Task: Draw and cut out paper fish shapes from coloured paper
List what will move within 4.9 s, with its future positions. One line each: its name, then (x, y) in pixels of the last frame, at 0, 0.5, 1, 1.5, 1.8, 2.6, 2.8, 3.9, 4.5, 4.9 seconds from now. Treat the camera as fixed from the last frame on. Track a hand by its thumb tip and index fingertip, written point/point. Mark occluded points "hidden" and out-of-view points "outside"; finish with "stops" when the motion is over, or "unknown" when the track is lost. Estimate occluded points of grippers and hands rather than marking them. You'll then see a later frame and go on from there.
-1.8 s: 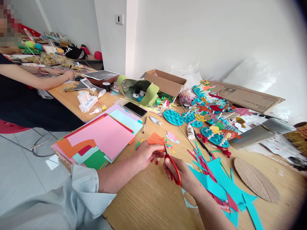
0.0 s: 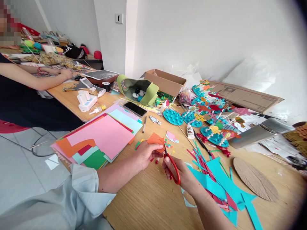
red-handled scissors: (171, 162) (171, 162) (172, 168) (181, 185) (180, 186) (177, 186) stops
small orange paper piece: (156, 141) (156, 141) (159, 144) (167, 155) stops
left hand: (164, 147)/(163, 146) (164, 147)/(163, 146) (167, 150)/(164, 151) (174, 163)/(173, 162) (175, 166)/(175, 164) (173, 165)/(172, 165) stops
right hand: (164, 157)/(164, 171) (163, 157)/(164, 170) (165, 162)/(166, 175) (178, 175)/(170, 190) (175, 176)/(169, 192) (170, 176)/(169, 193) (170, 176)/(168, 193) (171, 176)/(167, 191) stops

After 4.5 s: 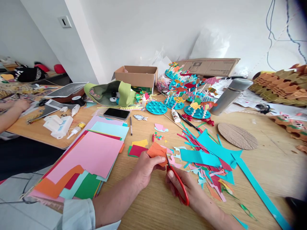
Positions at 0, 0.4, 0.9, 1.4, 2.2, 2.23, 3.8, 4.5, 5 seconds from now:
left hand: (166, 159)/(166, 158) (166, 157)/(166, 156) (167, 158)/(167, 157) (170, 159)/(167, 157) (167, 157)/(165, 156) (166, 157)/(165, 156) (166, 157)/(165, 155) (168, 157)/(166, 155) (166, 155)/(167, 152)

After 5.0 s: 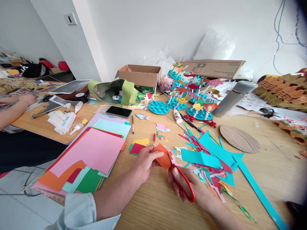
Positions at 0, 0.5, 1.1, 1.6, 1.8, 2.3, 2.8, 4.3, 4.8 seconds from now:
small orange paper piece: (162, 155) (163, 160) stops
left hand: (168, 153)/(169, 151) (167, 154)/(163, 152) (170, 160)/(165, 155) (170, 160)/(165, 156) stops

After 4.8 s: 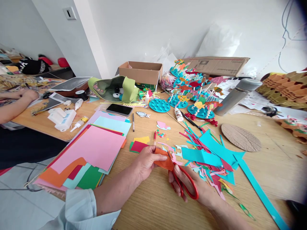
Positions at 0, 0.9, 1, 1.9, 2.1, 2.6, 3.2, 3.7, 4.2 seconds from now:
right hand: (173, 165)/(171, 180) (175, 165)/(172, 183) stops

